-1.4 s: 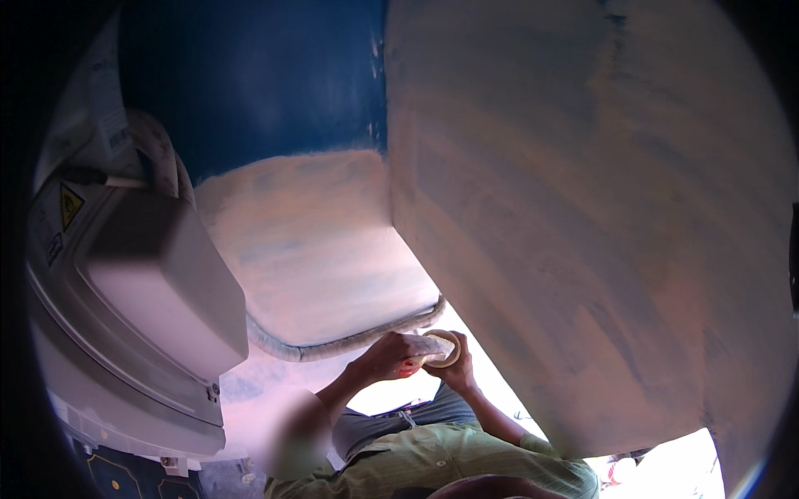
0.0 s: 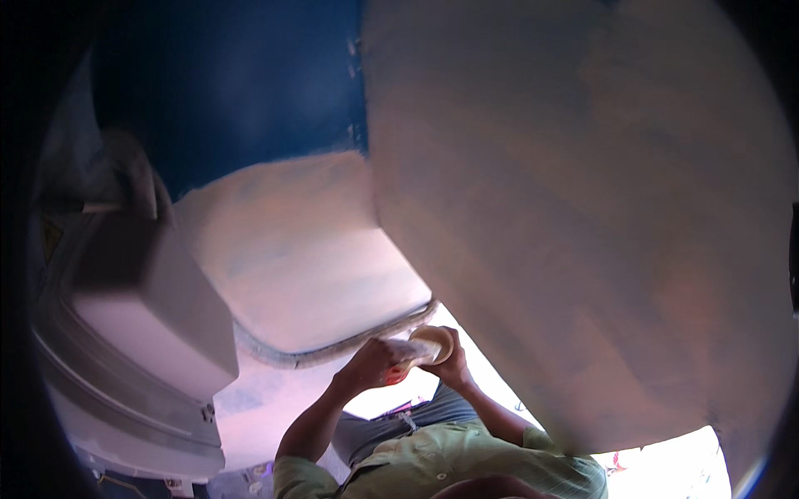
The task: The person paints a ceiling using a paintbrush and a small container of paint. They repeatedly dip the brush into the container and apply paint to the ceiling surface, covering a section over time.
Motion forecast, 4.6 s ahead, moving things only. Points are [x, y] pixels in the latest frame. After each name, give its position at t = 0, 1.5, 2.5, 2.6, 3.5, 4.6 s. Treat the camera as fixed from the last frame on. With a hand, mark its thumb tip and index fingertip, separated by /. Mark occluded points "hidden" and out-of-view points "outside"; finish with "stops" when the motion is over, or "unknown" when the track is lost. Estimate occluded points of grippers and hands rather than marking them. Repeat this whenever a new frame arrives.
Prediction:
paintbrush with orange-tipped wooden handle: [404, 357] [409, 356] [421, 361] [415, 355] [434, 351] [384, 310]
small paint cup: [432, 346] [435, 337] [433, 335] [436, 335] stops
left hand: [404, 368]/[427, 352] [412, 371]/[433, 355] [416, 370]/[435, 352] [419, 366]/[438, 348] [431, 362]/[447, 347] [402, 318]/[389, 305]

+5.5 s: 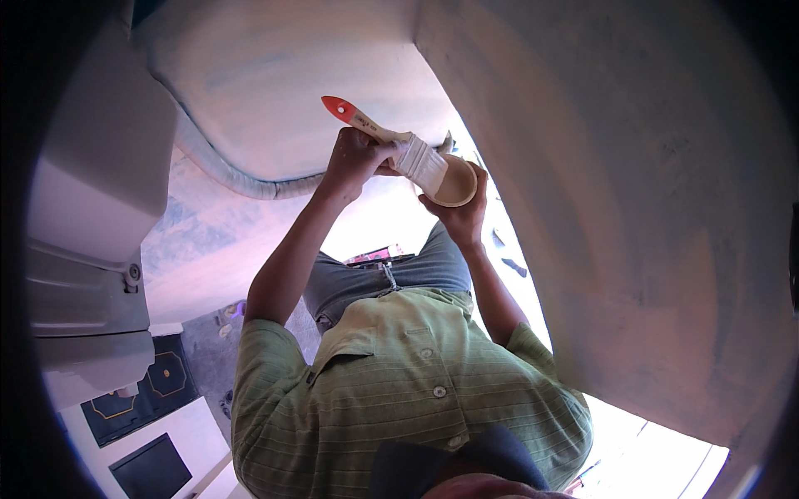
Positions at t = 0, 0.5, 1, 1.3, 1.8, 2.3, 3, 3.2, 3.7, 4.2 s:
paintbrush with orange-tipped wooden handle: [386, 137] [388, 138] outside hidden hidden hidden hidden hidden hidden hidden
small paint cup: [452, 182] [448, 189] [440, 206] [441, 214] [448, 215] [441, 217] [444, 214] stops
left hand: [405, 145]/[400, 138] [405, 145]/[401, 137] outside unknown
right hand: [420, 198]/[462, 164] [419, 204]/[460, 172] [418, 221]/[455, 191] [419, 229]/[455, 199] [426, 229]/[462, 201] [422, 231]/[457, 202] [422, 228]/[456, 200] [421, 227]/[456, 199] [423, 230]/[459, 203] [426, 231]/[461, 205]

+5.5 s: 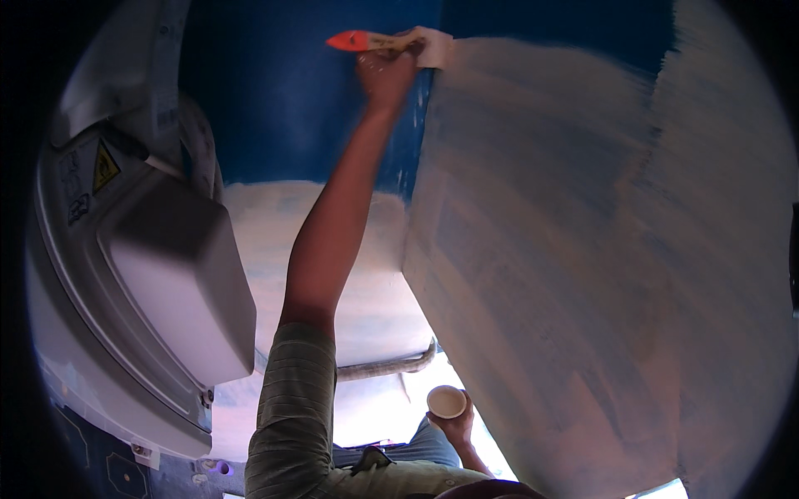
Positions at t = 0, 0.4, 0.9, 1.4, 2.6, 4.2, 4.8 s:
paintbrush with orange-tipped wooden handle: [393, 44] [554, 26] [396, 40] [419, 28] [417, 5] outside [400, 16]
left hand: [419, 42]/[413, 34] outside [417, 34]/[411, 29] [451, 23]/[441, 15] [439, 8]/outside outside [422, 16]/[413, 10]

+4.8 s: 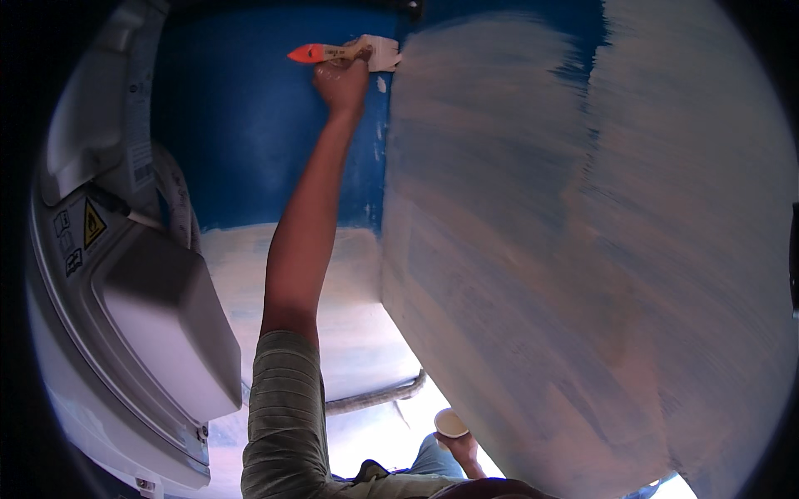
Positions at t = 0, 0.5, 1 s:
paintbrush with orange-tipped wooden handle: [348, 52] [485, 2] [356, 31]
left hand: [369, 50]/[361, 44] outside [387, 26]/[370, 23]

